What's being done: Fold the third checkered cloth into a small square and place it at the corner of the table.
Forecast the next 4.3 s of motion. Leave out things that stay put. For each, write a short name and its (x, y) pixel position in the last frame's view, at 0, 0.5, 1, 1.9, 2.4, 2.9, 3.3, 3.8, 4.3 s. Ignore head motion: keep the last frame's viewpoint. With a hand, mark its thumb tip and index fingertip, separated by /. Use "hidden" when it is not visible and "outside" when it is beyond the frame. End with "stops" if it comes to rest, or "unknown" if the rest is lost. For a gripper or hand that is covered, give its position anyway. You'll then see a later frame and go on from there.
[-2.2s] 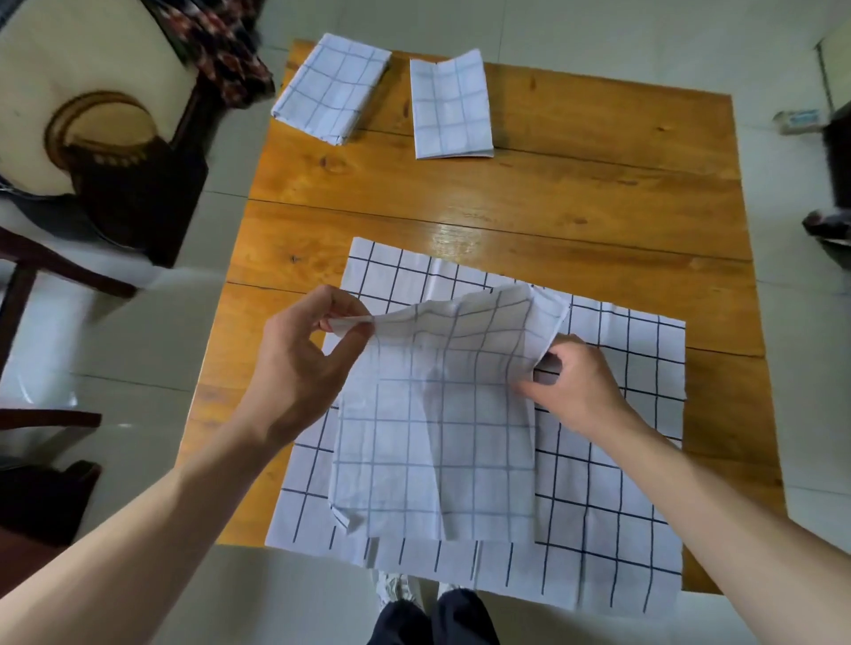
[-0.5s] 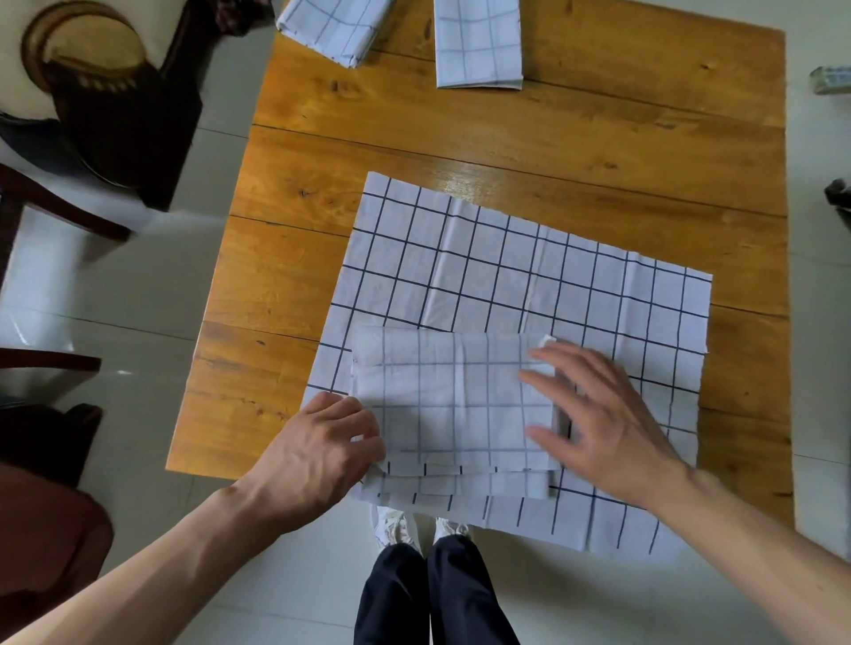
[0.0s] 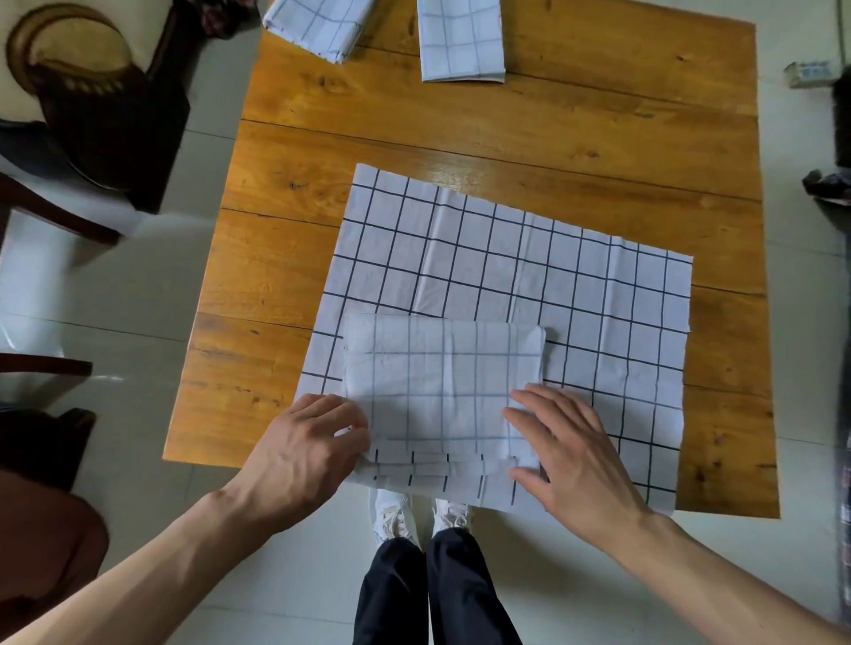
left hand: (360, 442)/(355, 451) (359, 461)/(354, 470) (386, 455)/(382, 424) (420, 397)/(430, 330) (410, 416)/(373, 336) (369, 478)/(361, 346) (360, 493)/(360, 344) (410, 383)/(396, 305) (391, 346)/(392, 339)
right hand: (514, 476)/(512, 420) (514, 475)/(520, 436) (511, 439)/(525, 441) (461, 405)/(428, 335) (481, 419)/(509, 322) (495, 459)/(515, 327) (502, 463)/(516, 328) (498, 386)/(493, 312) (469, 370)/(473, 308)

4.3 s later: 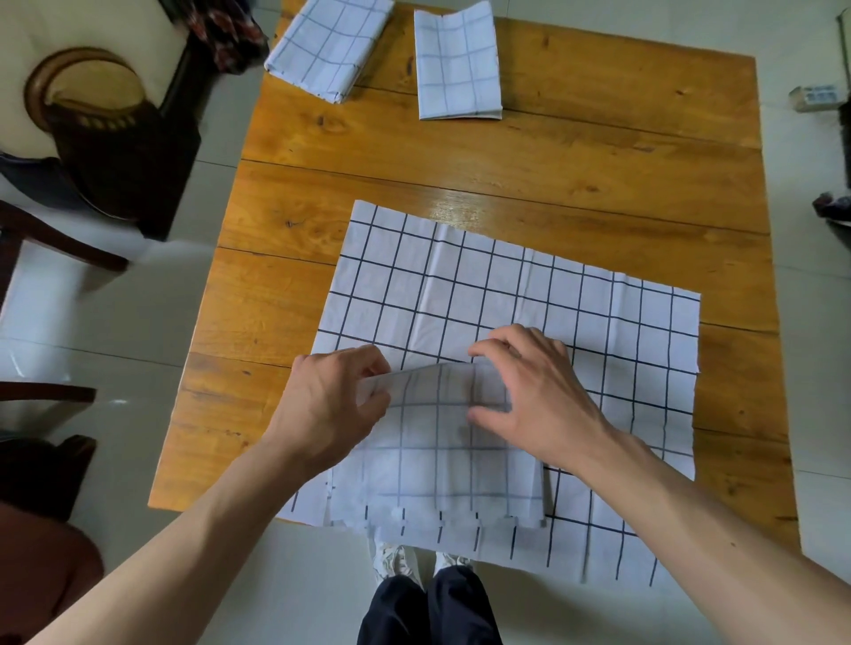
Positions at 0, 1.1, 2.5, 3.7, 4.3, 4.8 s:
white cloth with faint grid: (436, 444) (481, 381) (457, 434) (462, 387) (464, 386) (458, 382)
left hand: (383, 391)/(384, 383) (419, 446)/(417, 440) (368, 441)/(406, 420) (396, 402)/(379, 425) (403, 406)/(403, 359) (417, 410)/(416, 385)
right hand: (464, 415)/(469, 350) (563, 406)/(571, 388) (538, 456)/(527, 440) (526, 429)/(539, 451) (532, 428)/(548, 422) (485, 425)/(478, 368)

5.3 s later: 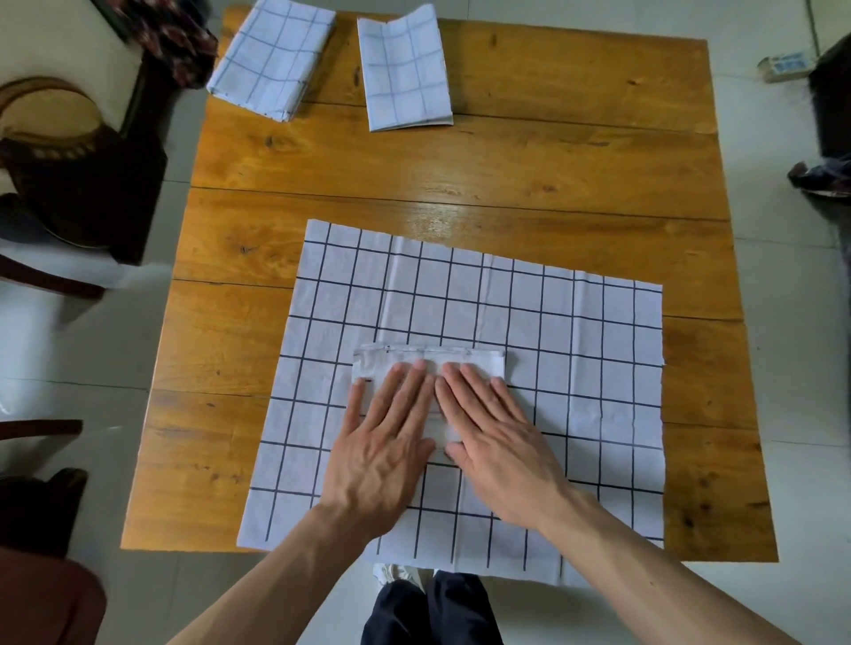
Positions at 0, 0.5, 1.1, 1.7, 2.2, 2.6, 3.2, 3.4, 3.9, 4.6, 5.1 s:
white cloth with faint grid: (432, 386) (429, 397) (447, 402) (431, 398) (433, 397) (429, 397) (431, 396) (432, 395) (433, 396) (433, 392) (441, 395)
left hand: (428, 436)/(422, 377) (378, 431)/(371, 375) (447, 431)/(448, 372) (404, 433)/(388, 347) (372, 437)/(374, 353) (372, 439)/(373, 351) (375, 438)/(375, 353) (371, 451)/(386, 387) (380, 461)/(404, 404) (393, 410)/(393, 412) (372, 407)/(371, 404)
right hand: (451, 440)/(446, 380) (481, 435)/(477, 368) (476, 441)/(474, 363) (487, 442)/(483, 357) (505, 410)/(502, 350) (479, 434)/(465, 387) (503, 422)/(498, 371) (502, 424)/(498, 372) (468, 459)/(469, 390) (485, 436)/(471, 414) (494, 417)/(498, 407)

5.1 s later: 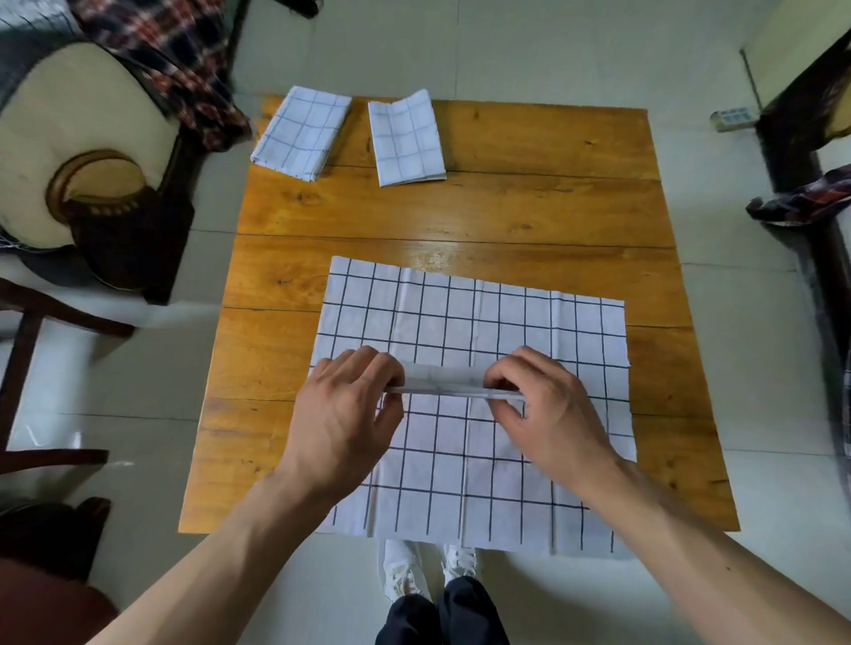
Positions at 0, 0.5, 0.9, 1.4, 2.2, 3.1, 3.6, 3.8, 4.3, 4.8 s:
white cloth with faint grid: (445, 380) (578, 368) hidden hidden hidden outside outside outside outside (561, 16)
left hand: (393, 388)/(392, 387) (364, 422)/(386, 412) unknown
right hand: (487, 400)/(490, 389) (747, 412)/(789, 417) unknown

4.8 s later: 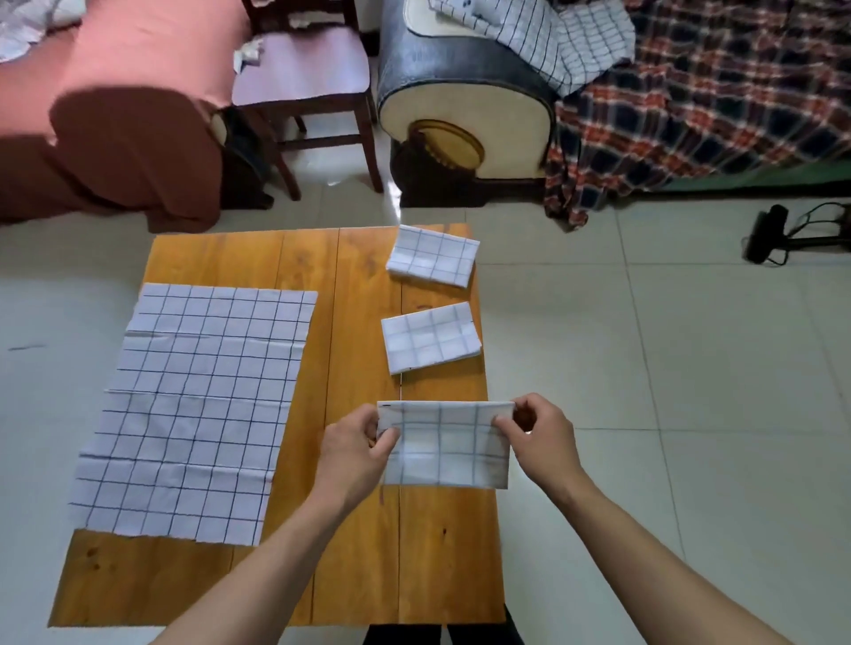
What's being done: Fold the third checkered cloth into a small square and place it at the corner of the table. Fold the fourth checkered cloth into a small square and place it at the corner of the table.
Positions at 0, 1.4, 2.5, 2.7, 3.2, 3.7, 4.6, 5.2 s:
white cloth with faint grid: (444, 444) (433, 413) stops
left hand: (396, 425)/(385, 438) (338, 427)/(319, 372) outside outside outside outside outside outside
right hand: (499, 415)/(506, 419) (418, 426)/(435, 365) outside outside outside outside outside outside

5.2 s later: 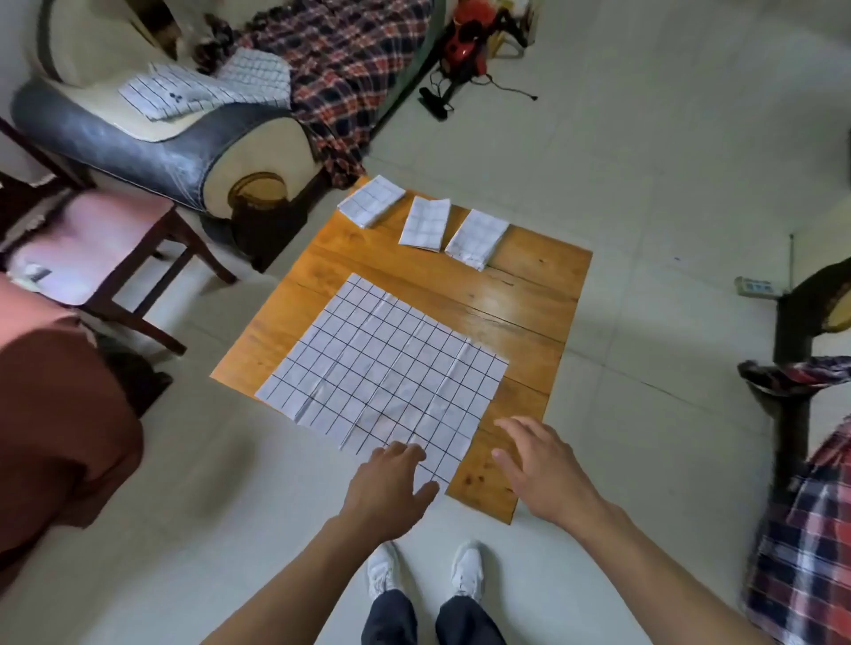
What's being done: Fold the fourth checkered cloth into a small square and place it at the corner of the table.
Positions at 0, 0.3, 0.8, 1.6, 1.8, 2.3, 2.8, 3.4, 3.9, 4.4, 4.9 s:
white cloth with black grid: (386, 375) (386, 375) (386, 375) (387, 377) (380, 379) (410, 383) (392, 410) (394, 366) (371, 309) (385, 299) (388, 352)
left hand: (438, 477)/(425, 448) (456, 473)/(440, 449) (473, 502)/(455, 449) (403, 468)/(411, 462) (380, 458)/(386, 453) (364, 437)/(370, 437) (283, 389)/(288, 388) (243, 310)/(237, 307) (263, 174)/(257, 165) (235, 239)/(236, 236) (257, 380)/(258, 380)
right hand: (495, 443)/(494, 420) (478, 445)/(473, 424) (473, 467)/(450, 429) (460, 461)/(451, 435) (467, 430)/(459, 419) (495, 435)/(486, 432) (448, 419)/(442, 422) (472, 348)/(471, 350) (462, 229)/(461, 231) (454, 329)/(450, 319) (425, 440)/(420, 444)

